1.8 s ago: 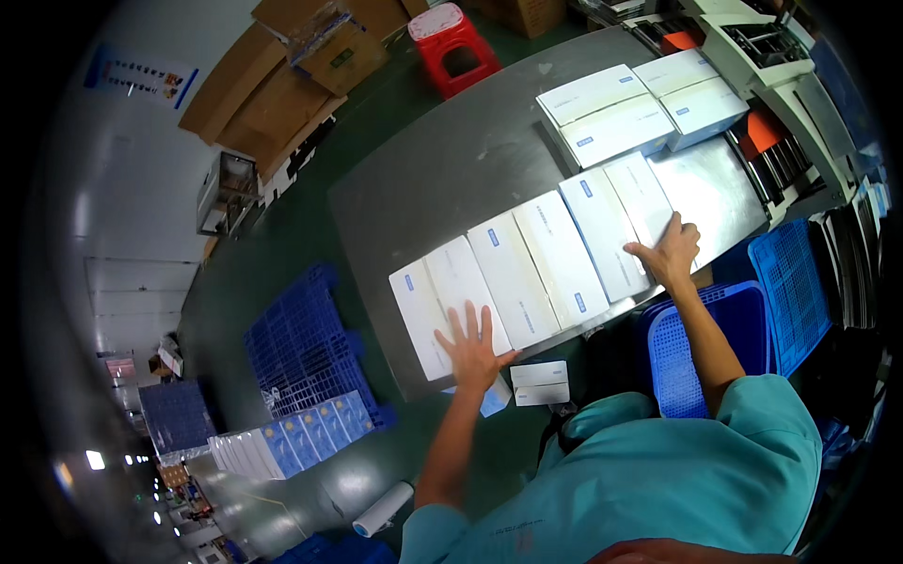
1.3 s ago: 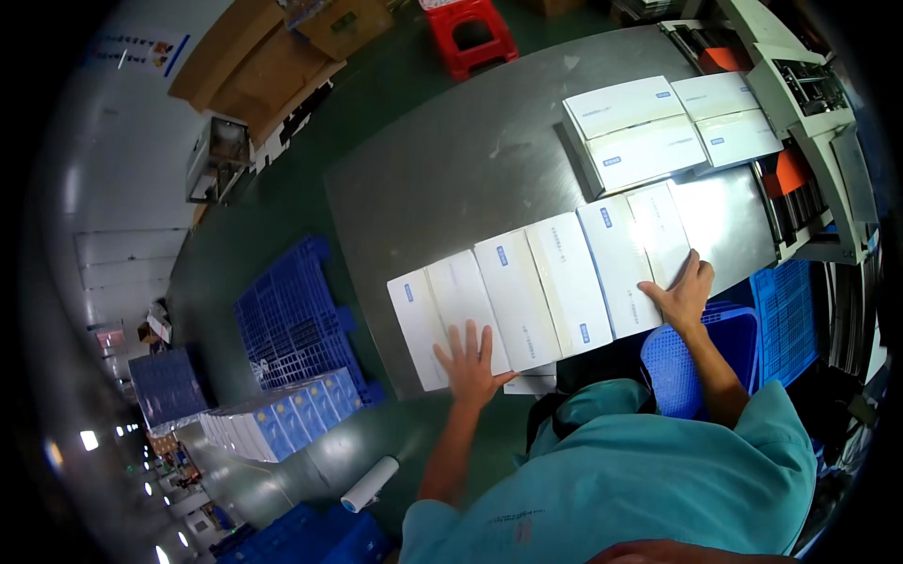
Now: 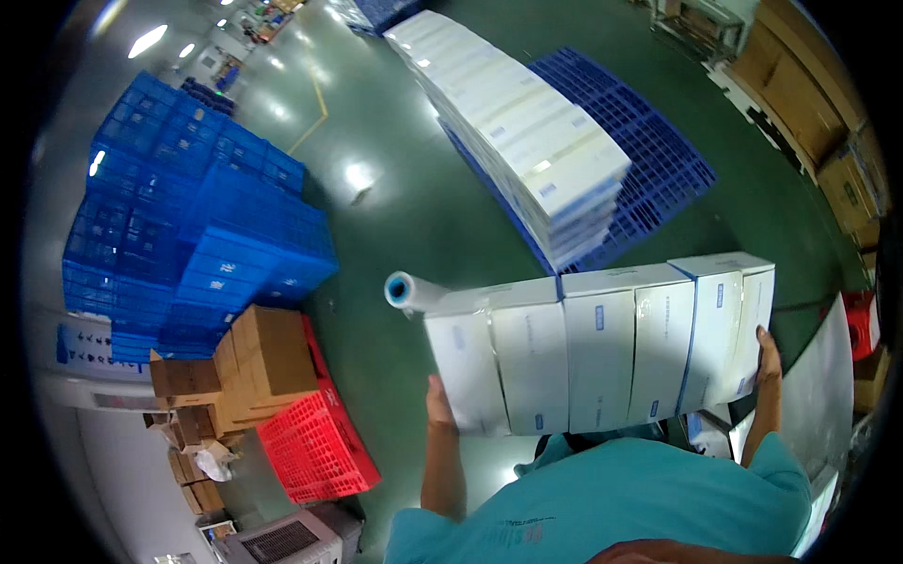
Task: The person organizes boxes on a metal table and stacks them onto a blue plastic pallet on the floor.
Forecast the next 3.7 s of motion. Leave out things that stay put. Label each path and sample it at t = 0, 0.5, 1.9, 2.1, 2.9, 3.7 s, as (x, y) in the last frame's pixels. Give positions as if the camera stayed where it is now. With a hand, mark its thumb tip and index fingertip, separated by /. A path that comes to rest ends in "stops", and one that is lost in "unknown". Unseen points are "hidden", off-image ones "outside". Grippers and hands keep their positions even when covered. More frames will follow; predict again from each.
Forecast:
white and blue taped box: (499, 367) (338, 221) (413, 17) (410, 15) (431, 27) (425, 22)
white and blue taped box: (625, 352) (473, 191) (448, 40) stops
white and blue taped box: (725, 333) (623, 130) (470, 51) (465, 44) stops
right hand: (761, 331)/(747, 324) (676, 142)/(675, 131) (480, 85)/(490, 91) (469, 69)/(477, 78) (444, 50)/(464, 42) (397, 39)/(410, 18)

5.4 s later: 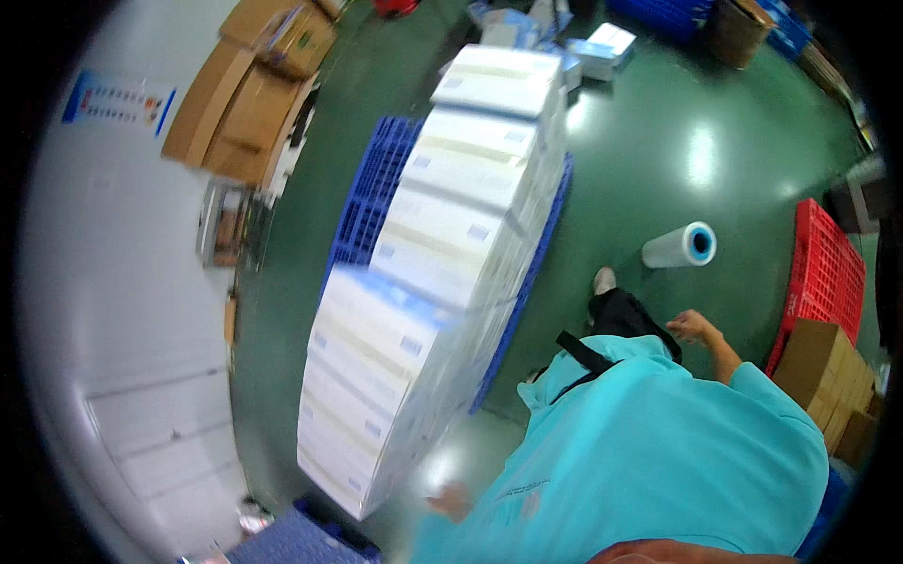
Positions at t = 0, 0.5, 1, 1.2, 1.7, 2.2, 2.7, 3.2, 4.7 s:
left hand: (425, 496)/(438, 481) (586, 179)/(589, 191) (602, 61)/(602, 73) (610, 62)/(611, 74) outside outside outside outside outside
right hand: (668, 324)/(671, 329) (710, 128)/(707, 129) (730, 176)/(731, 183) (732, 116)/(731, 125) outside outside outside outside outside

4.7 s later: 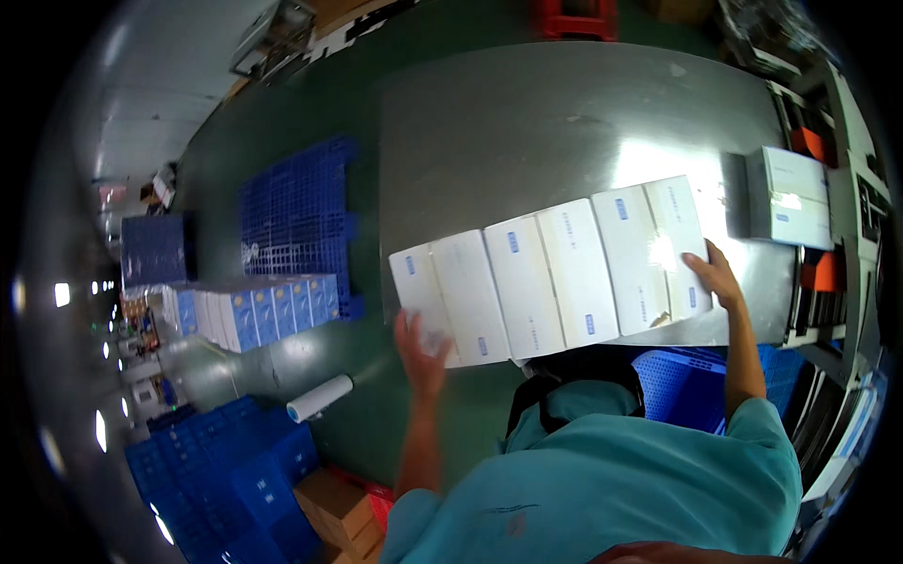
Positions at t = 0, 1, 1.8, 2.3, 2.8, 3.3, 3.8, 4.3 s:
white and blue taped box: (450, 300) (298, 377) (200, 321) (199, 313) (196, 307) stops
white and blue taped box: (552, 278) (333, 362) (215, 312) (215, 311) (212, 306) stops
white and blue taped box: (653, 254) (333, 364) (200, 327) (195, 331) (192, 332) (192, 334) (222, 318) (219, 316)
left hand: (454, 340)/(428, 317) (282, 420)/(287, 398) (194, 348)/(198, 338) (197, 332)/(203, 331) (189, 326)/(198, 323) (190, 325)/(203, 321) (229, 353)/(239, 345) (237, 351)/(244, 347)
right hand: (686, 255)/(693, 241) (405, 333)/(421, 315) (227, 311)/(243, 299) (222, 326)/(235, 320) (220, 326)/(232, 320) (220, 327)/(234, 321) (226, 331)/(246, 322) (222, 303)/(238, 294)

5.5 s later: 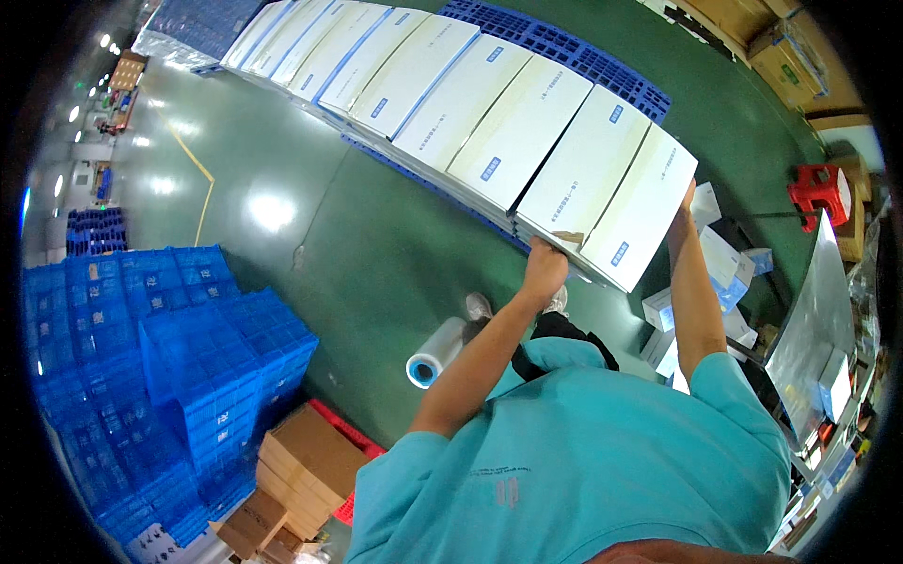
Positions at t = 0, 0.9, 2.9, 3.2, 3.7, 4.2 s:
left hand: (562, 250)/(559, 233) (317, 197)/(329, 196) (291, 116)/(295, 118) (404, 221)/(423, 217) (524, 252)/(540, 234) (544, 329)/(539, 321)
right hand: (682, 160)/(667, 152) (379, 89)/(380, 71) (305, 231)/(320, 230) (376, 302)/(395, 303) (426, 414)/(418, 413) (582, 444)/(568, 448)

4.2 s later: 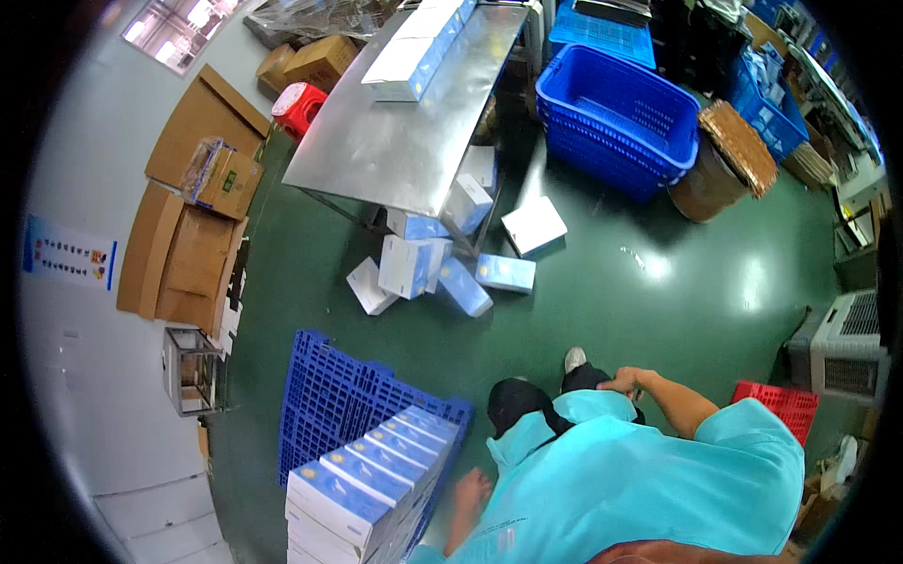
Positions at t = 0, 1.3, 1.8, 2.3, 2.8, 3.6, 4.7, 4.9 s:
white and blue taped box: (464, 286) (486, 332) (437, 229) (439, 161) (463, 102) (464, 106) (475, 151) (483, 250)
white and blue taped box: (505, 274) (574, 246) (572, 123) (483, 116) (506, 77) (494, 64) (489, 86) (466, 168)
white and blue taped box: (399, 69) (399, 69) (399, 69) (399, 69) (399, 69) (421, 135) (457, 233) (501, 344)
left hand: (484, 475)/(482, 476) (501, 352)/(458, 348) (438, 264)/(412, 272) (441, 178)/(434, 185) (449, 118)/(436, 126) (436, 162)/(404, 179) (441, 253)/(426, 260) (509, 385)/(496, 386)
right hand: (605, 390)/(618, 394) (585, 259)/(584, 232) (607, 107)/(607, 116) (509, 92)/(510, 106) (523, 50)/(523, 61) (509, 46)/(511, 61) (516, 66)/(513, 78) (480, 119)/(480, 132)

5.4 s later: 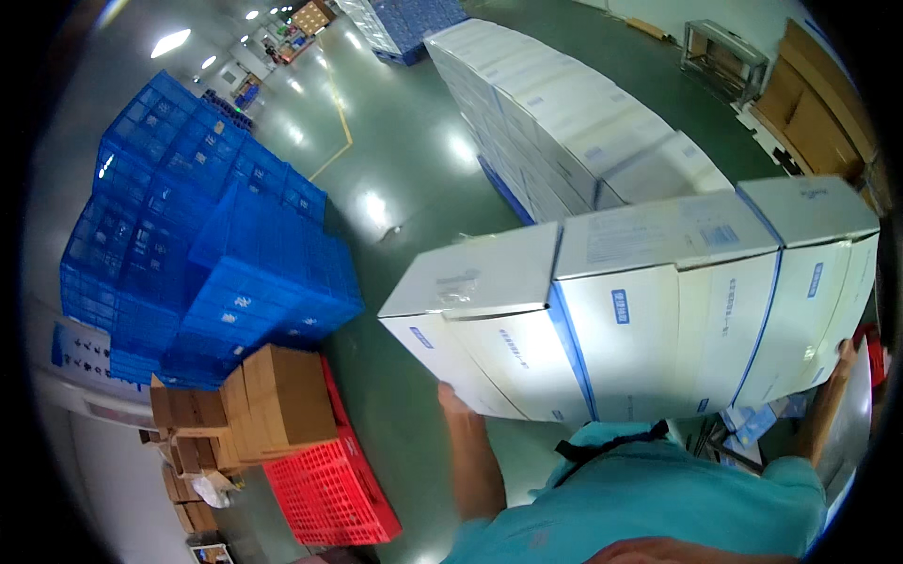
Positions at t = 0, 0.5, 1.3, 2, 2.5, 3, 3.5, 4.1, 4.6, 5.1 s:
white and blue taped box: (663, 317) (541, 125) (531, 66) (528, 70) (534, 66) (527, 68) (496, 32) hidden hidden hidden
white and blue taped box: (807, 289) (707, 131) (602, 114) (597, 118) (603, 112) (597, 119) (544, 68) hidden hidden hidden
white and blue taped box: (483, 327) (389, 87) (461, 19) (465, 24) (471, 28) (472, 29) (467, 14) hidden hidden hidden
left hand: (441, 377)/(454, 348) (366, 137)/(386, 129) (442, 27)/(457, 34) (439, 33)/(453, 35) (449, 34)/(462, 39) (443, 37)/(454, 41) (465, 147)/(468, 151) (619, 360)/(614, 360) (770, 412)/(777, 400) (838, 410)/(844, 382)
right hand: (843, 341)/(839, 341) (752, 158)/(748, 168) (560, 92)/(585, 99) (556, 84)/(572, 87) (554, 76)/(571, 89) (533, 92)/(539, 99) (499, 270)/(510, 286) (470, 459)/(466, 458) (548, 529)/(540, 526) outside

